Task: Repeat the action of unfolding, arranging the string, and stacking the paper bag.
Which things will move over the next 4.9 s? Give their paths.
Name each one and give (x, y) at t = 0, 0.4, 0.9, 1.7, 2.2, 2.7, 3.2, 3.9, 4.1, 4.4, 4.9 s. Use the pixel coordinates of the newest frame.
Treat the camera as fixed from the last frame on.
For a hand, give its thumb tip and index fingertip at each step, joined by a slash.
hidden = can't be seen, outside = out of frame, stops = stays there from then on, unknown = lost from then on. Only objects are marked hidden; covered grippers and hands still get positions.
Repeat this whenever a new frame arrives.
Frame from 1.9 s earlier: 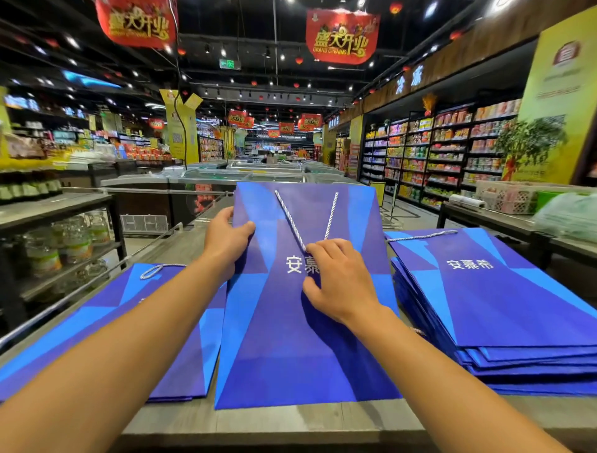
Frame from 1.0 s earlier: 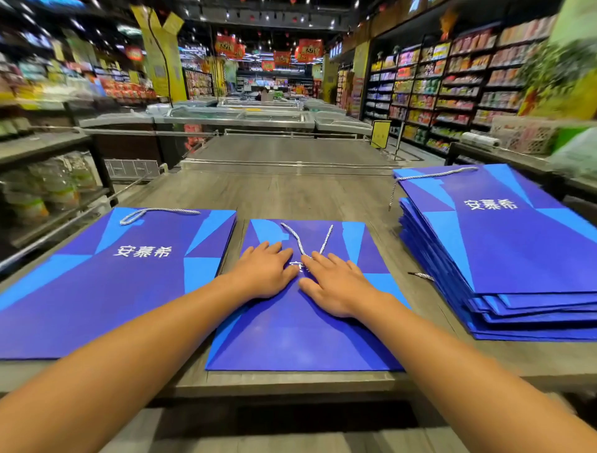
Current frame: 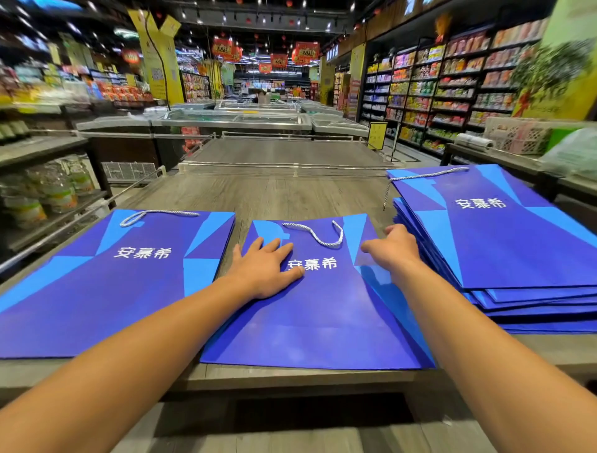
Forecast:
blue paper gift bag: (315, 288) (322, 265) (321, 207) (158, 271) (159, 278) (156, 267) (143, 276) (119, 279) (120, 279) (130, 267) (146, 247)
small stack of blue paper bags: (117, 278) (117, 278) (117, 278) (117, 278) (117, 278) (115, 289) (111, 293) (87, 299) (95, 298) (114, 282) (141, 256)
left hand: (302, 265)/(291, 241) (290, 232)/(261, 207) (256, 182)/(254, 171) (96, 257)/(80, 243) (107, 270)/(92, 263) (106, 258)/(89, 258) (92, 269)/(73, 257) (80, 370)/(104, 308) (64, 372)/(95, 321) (65, 346)/(96, 309) (91, 301)/(115, 277)
right hand: (364, 245)/(383, 235) (388, 231)/(397, 210) (398, 179)/(414, 155) (193, 261)/(217, 248) (191, 271)/(218, 260) (184, 261)/(209, 254) (176, 273)/(203, 255) (101, 380)/(120, 327) (127, 361)/(128, 324) (131, 345)/(136, 313) (150, 301)/(153, 280)

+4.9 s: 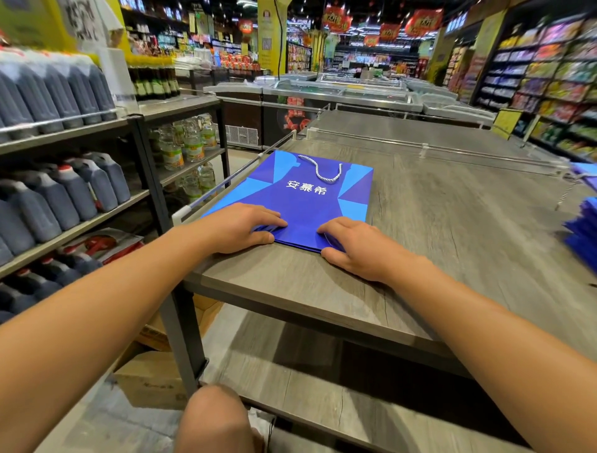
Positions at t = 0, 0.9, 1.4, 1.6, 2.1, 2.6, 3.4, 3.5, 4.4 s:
blue paper gift bag: (298, 201) (288, 192) stops
blue paper gift bag: (588, 174) (588, 174) outside outside outside (588, 149) (497, 166) (496, 165) (484, 195)
left hand: (273, 236)/(288, 220) (392, 213)/(386, 190) outside/(582, 242) outside (524, 195)/(515, 172) (424, 197)/(429, 184) (352, 172)/(346, 166) (354, 171)/(359, 160) (431, 247)/(428, 257)
right hand: (322, 248)/(319, 231) (432, 233)/(438, 207) outside outside outside (524, 251)/(540, 230) (543, 253)/(543, 225) (545, 245)/(547, 219) (492, 229)/(491, 205)

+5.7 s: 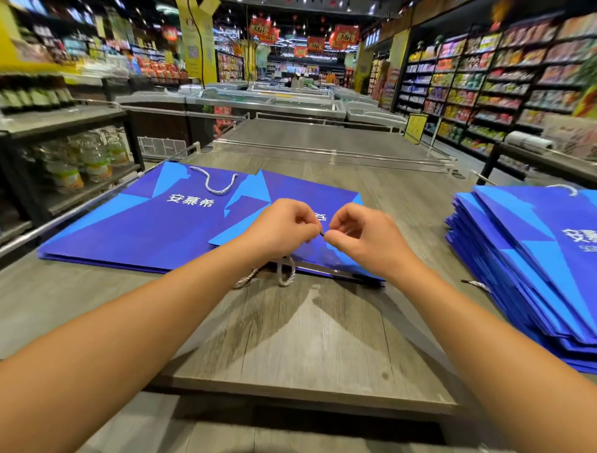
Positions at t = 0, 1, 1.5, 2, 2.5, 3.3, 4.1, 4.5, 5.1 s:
blue paper gift bag: (298, 215) (302, 224) (300, 226) (301, 224) (298, 219) (296, 219) (295, 226) (315, 234) (318, 236)
left hand: (314, 228)/(319, 233) (333, 251)/(340, 252) (335, 251)/(341, 251) (327, 256)/(341, 258) (325, 223)/(327, 232) (330, 234)/(327, 236) (273, 226)/(285, 233) (295, 220)/(300, 243) (314, 256)/(306, 244)
right hand: (327, 236)/(333, 231) (342, 274)/(332, 256) (343, 270)/(331, 256) (340, 261)/(338, 253) (341, 243)/(341, 238) (352, 246)/(356, 248) (316, 214)/(326, 218) (338, 181)/(338, 171) (324, 243)/(327, 241)

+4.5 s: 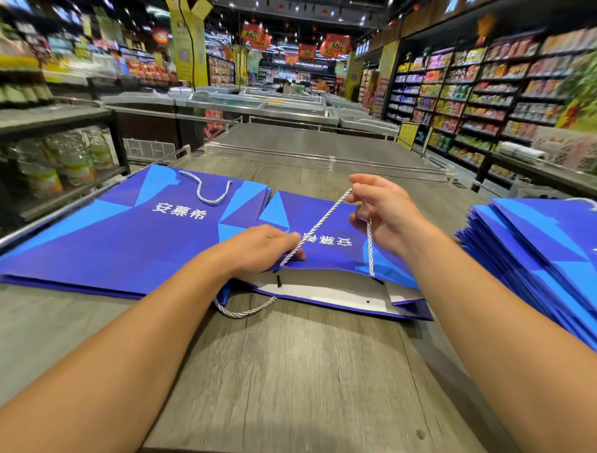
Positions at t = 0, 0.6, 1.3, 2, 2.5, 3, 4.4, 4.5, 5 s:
blue paper gift bag: (322, 250) (325, 253) (331, 257) (361, 249) (411, 206) (398, 117) (314, 223) (324, 225) (324, 225)
white braided handle string: (243, 314) (243, 314) (243, 314) (243, 314) (243, 314) (243, 314) (350, 244) (342, 243) (352, 229)
left hand: (300, 235)/(305, 260) (322, 276)/(311, 260) (326, 292)/(320, 249) (332, 286)/(321, 237) (360, 268)/(345, 219) (286, 190)/(282, 206) (281, 232)/(274, 217) (298, 238)/(303, 218) (346, 263)/(342, 249)
right hand: (349, 191)/(348, 180) (330, 259)/(333, 257) (338, 227)/(348, 240) (409, 240)/(408, 244) (375, 218)/(394, 207) (354, 231)/(377, 185) (359, 235)/(354, 238) (358, 236)/(355, 234) (372, 219)/(370, 217)

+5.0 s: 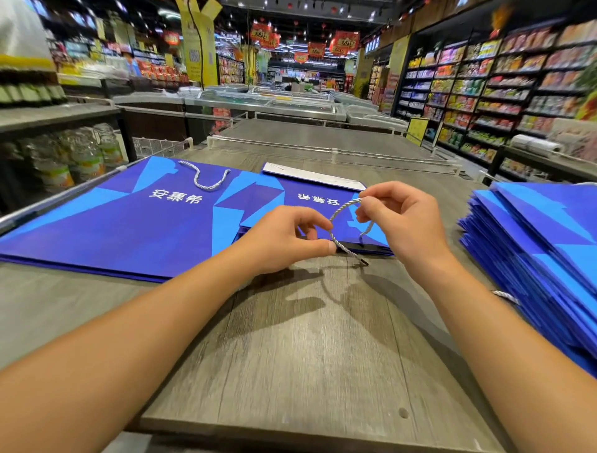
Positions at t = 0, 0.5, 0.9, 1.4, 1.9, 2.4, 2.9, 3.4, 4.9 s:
blue paper gift bag: (308, 204) (308, 204) (308, 204) (306, 208) (355, 227) (354, 227) (355, 227) (353, 226) (357, 231)
white braided handle string: (340, 209) (334, 208) (310, 186) (299, 223) (337, 222) (330, 233) (334, 235) (350, 233) hidden
left hand: (336, 245)/(333, 232) (325, 230)/(322, 237) (306, 201)/(305, 206) (281, 234)/(278, 216) (317, 257)/(317, 248) (318, 256)/(317, 249) (320, 238)/(318, 243) (318, 232)/(316, 238) (323, 231)/(316, 236)
right hand: (364, 201)/(361, 198) (359, 207)/(356, 198) (330, 246)/(330, 252) (348, 225)/(345, 223) (340, 234)/(340, 238) (335, 245)/(333, 249) (341, 237)/(335, 249) (339, 248)/(325, 218) (340, 220)/(348, 222)

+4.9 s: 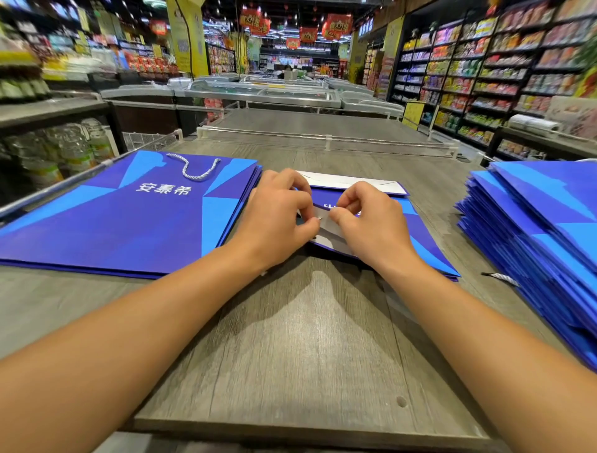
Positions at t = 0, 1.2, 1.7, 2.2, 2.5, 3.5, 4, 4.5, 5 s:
blue paper gift bag: (350, 217) (345, 229) (356, 239) (364, 238) (360, 234) (365, 264) (364, 257) (332, 231) (338, 209)
white braided handle string: hidden (311, 245) (347, 248) (372, 186) (389, 169) (362, 208) (354, 237) (335, 220) (341, 196)
left hand: (316, 218)/(308, 224) (297, 229)/(295, 224) (311, 256)/(311, 234) (318, 264)/(315, 231) (318, 267)/(315, 232) (333, 295)/(322, 236) (331, 281)/(317, 233) (327, 238)/(298, 210) (268, 180)/(267, 152)
right hand: (333, 207)/(341, 208) (318, 243)/(323, 252) (344, 237)/(345, 229) (368, 187)/(372, 178) (388, 178)/(397, 160) (357, 212)/(360, 216) (346, 226)/(364, 236) (380, 237)/(402, 228) (404, 225)/(417, 207)

